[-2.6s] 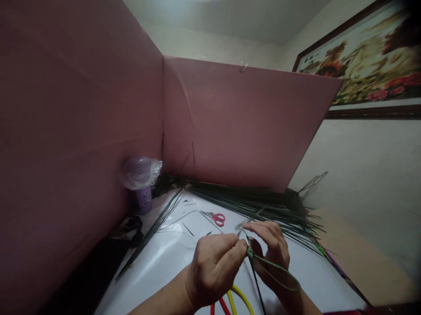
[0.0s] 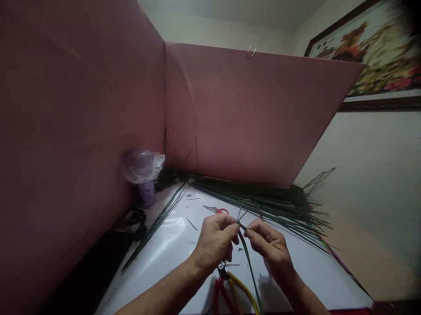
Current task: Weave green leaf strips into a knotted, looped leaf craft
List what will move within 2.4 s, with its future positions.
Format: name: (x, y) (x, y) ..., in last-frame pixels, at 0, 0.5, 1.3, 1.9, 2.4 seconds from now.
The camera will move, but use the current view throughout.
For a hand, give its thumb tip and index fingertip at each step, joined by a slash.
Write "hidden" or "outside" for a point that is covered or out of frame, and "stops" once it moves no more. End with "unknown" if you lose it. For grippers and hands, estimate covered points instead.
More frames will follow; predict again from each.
knotted green leaf craft: (241, 227) (239, 230) (230, 227) stops
left hand: (241, 223)/(239, 233) (241, 220)/(237, 232) (232, 214)/(228, 226) (229, 219)/(228, 230) (231, 218)/(230, 227)
right hand: (248, 230)/(251, 241) (243, 229)/(248, 241) (234, 237)/(231, 235) (233, 233)/(234, 244) (233, 233)/(235, 244)

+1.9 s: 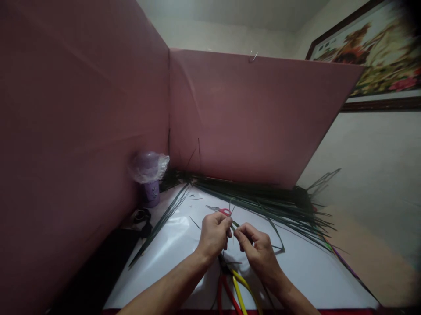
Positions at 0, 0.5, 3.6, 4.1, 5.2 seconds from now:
left hand: (232, 217)/(231, 228) (234, 217)/(233, 226) (230, 223)/(228, 227) (230, 227)/(230, 230) (235, 236)/(237, 241)
right hand: (236, 230)/(237, 242) (236, 230)/(238, 242) (258, 287)/(253, 282) (243, 235)/(238, 238) (252, 229)/(242, 231)

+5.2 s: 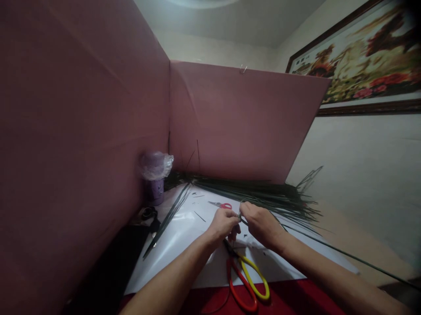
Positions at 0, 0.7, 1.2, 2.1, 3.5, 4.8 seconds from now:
knotted green leaf craft: (240, 218) (239, 214) (238, 212) (237, 210) (237, 208) (232, 208)
left hand: (239, 222)/(241, 225) (239, 217)/(239, 223) (238, 218)/(241, 223) (238, 213)/(240, 219) (237, 209)/(239, 216) (231, 209)/(233, 213)
right hand: (253, 215)/(244, 218) (241, 208)/(241, 215) (240, 212)/(246, 218) (239, 211)/(241, 213) (236, 209)/(240, 212) (258, 211)/(263, 219)

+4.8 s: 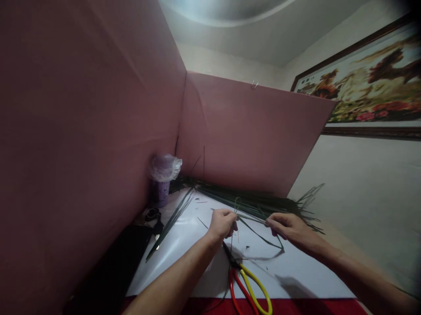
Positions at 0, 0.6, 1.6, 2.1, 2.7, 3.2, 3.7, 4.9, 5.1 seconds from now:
knotted green leaf craft: (238, 217) (249, 226) (245, 222) (246, 223) (248, 225) (251, 226) (244, 220) (248, 225) (250, 226)
left hand: (237, 217)/(239, 222) (247, 226)/(247, 232) (241, 221)/(243, 225) (243, 223)/(244, 227) (245, 224)/(246, 229) (248, 226)/(248, 231) (242, 217)/(242, 221) (246, 223)/(244, 227) (247, 226)/(247, 231)
right hand: (265, 221)/(269, 231) (253, 228)/(258, 232) (276, 243)/(280, 244) (265, 239)/(270, 242) (262, 236)/(260, 235) (255, 217)/(255, 218) (276, 229)/(266, 222) (264, 231)/(266, 238) (262, 231)/(263, 238)

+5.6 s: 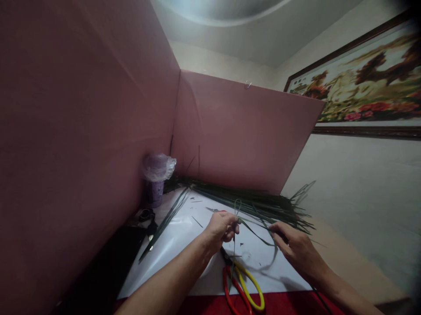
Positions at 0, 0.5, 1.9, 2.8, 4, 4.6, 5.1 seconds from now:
knotted green leaf craft: (239, 220) (243, 223) (246, 221) (247, 225) (243, 219) stops
left hand: (237, 218)/(235, 222) (242, 223)/(241, 227) (243, 223)/(242, 226) (245, 224)/(245, 229) (241, 217)/(240, 223) (245, 218)/(244, 226) (244, 219)/(241, 227)
right hand: (273, 232)/(268, 234) (256, 220)/(257, 227) (249, 209)/(247, 206) (250, 199)/(246, 201) (266, 236)/(267, 242) (248, 220)/(251, 225) (244, 221)/(250, 226)

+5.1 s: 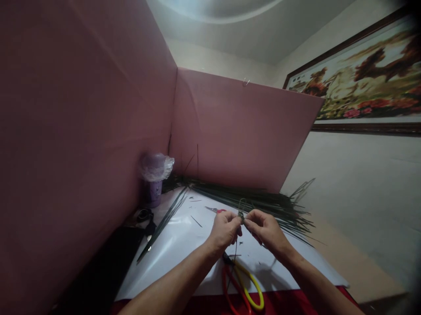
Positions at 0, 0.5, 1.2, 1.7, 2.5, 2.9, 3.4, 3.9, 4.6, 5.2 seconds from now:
left hand: (242, 218)/(240, 226) (246, 221)/(244, 227) (242, 218)/(240, 225) (243, 219)/(241, 227) (248, 217)/(244, 227) (242, 214)/(239, 228) (243, 213)/(243, 218) (245, 216)/(243, 225) (244, 215)/(243, 224) (245, 215)/(241, 228)
right hand: (243, 220)/(249, 226) (253, 230)/(260, 234) (243, 218)/(248, 223) (244, 221)/(252, 228) (244, 221)/(251, 228) (244, 225)/(250, 233) (247, 221)/(254, 229) (245, 223)/(253, 231) (248, 224)/(256, 231) (248, 226)/(255, 237)

